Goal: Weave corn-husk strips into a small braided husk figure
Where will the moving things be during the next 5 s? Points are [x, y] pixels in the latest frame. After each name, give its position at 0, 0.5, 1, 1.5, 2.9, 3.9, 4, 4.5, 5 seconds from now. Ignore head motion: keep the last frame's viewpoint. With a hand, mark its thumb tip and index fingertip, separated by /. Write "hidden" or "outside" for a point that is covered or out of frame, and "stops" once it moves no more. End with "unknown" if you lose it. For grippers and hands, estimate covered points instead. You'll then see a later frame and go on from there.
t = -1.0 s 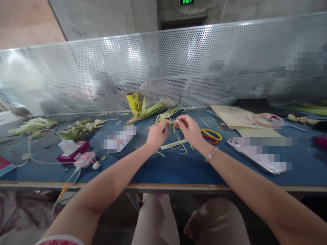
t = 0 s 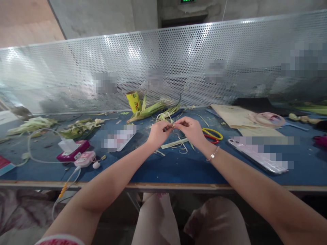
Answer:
right hand: [174, 125]/[175, 125] [174, 125]/[175, 123] [177, 129]/[169, 128] [174, 127]/[172, 127] [173, 124]/[175, 126] [175, 122]/[174, 123] [174, 123]/[174, 124] [172, 126]/[174, 125] [172, 125]/[176, 126]

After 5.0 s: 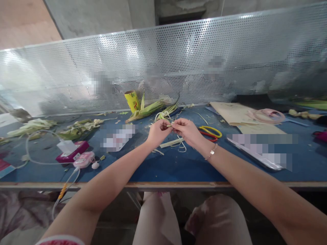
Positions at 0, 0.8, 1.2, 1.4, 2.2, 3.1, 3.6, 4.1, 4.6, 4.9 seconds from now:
left hand: [174, 128]/[170, 127] [170, 121]/[167, 123] [171, 122]/[169, 122] [172, 125]/[171, 124] [173, 126]/[170, 125] [171, 128]/[169, 126] [169, 129]/[173, 130] [168, 132]/[173, 134] [173, 131]/[173, 130] [173, 129]/[174, 128]

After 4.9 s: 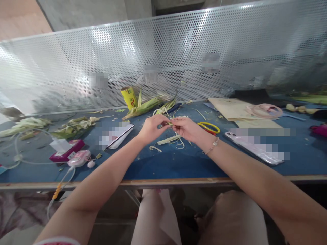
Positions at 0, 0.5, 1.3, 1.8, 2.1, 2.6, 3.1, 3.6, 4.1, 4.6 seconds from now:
left hand: [170, 126]/[171, 125] [170, 125]/[170, 122] [169, 124]/[164, 116] [170, 125]/[171, 119] [170, 125]/[171, 119] [168, 124]/[171, 119] [168, 125]/[172, 122] [169, 125]/[169, 125] stops

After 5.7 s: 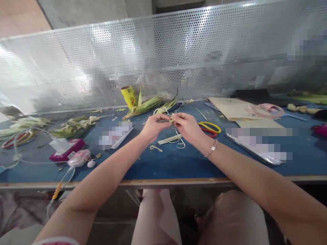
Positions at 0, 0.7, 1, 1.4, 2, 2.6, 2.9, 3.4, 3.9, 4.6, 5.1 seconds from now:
left hand: [174, 124]/[170, 120] [174, 126]/[167, 117] [174, 124]/[169, 118] [175, 123]/[171, 117] [174, 125]/[169, 115] [167, 117]/[167, 119] [166, 113]/[166, 120] stops
right hand: [171, 116]/[174, 118] [171, 117]/[174, 118] [171, 116]/[174, 118] [171, 116]/[174, 118] [172, 115]/[176, 117] [171, 116]/[174, 117] [170, 117]/[171, 119] [168, 119]/[169, 119] [168, 119]/[166, 116] [168, 118]/[168, 119] [167, 119]/[169, 119]

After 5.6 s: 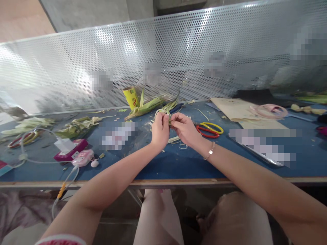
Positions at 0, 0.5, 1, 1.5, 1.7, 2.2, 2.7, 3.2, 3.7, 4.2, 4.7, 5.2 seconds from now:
right hand: [170, 123]/[173, 121] [170, 124]/[175, 122] [169, 124]/[173, 123] [168, 125]/[172, 123] [168, 124]/[172, 122] [170, 120]/[173, 119] [169, 120]/[172, 119] [170, 114]/[170, 124] [170, 116]/[173, 123] [171, 115]/[172, 122] [168, 121]/[171, 124] [166, 125]/[170, 124]

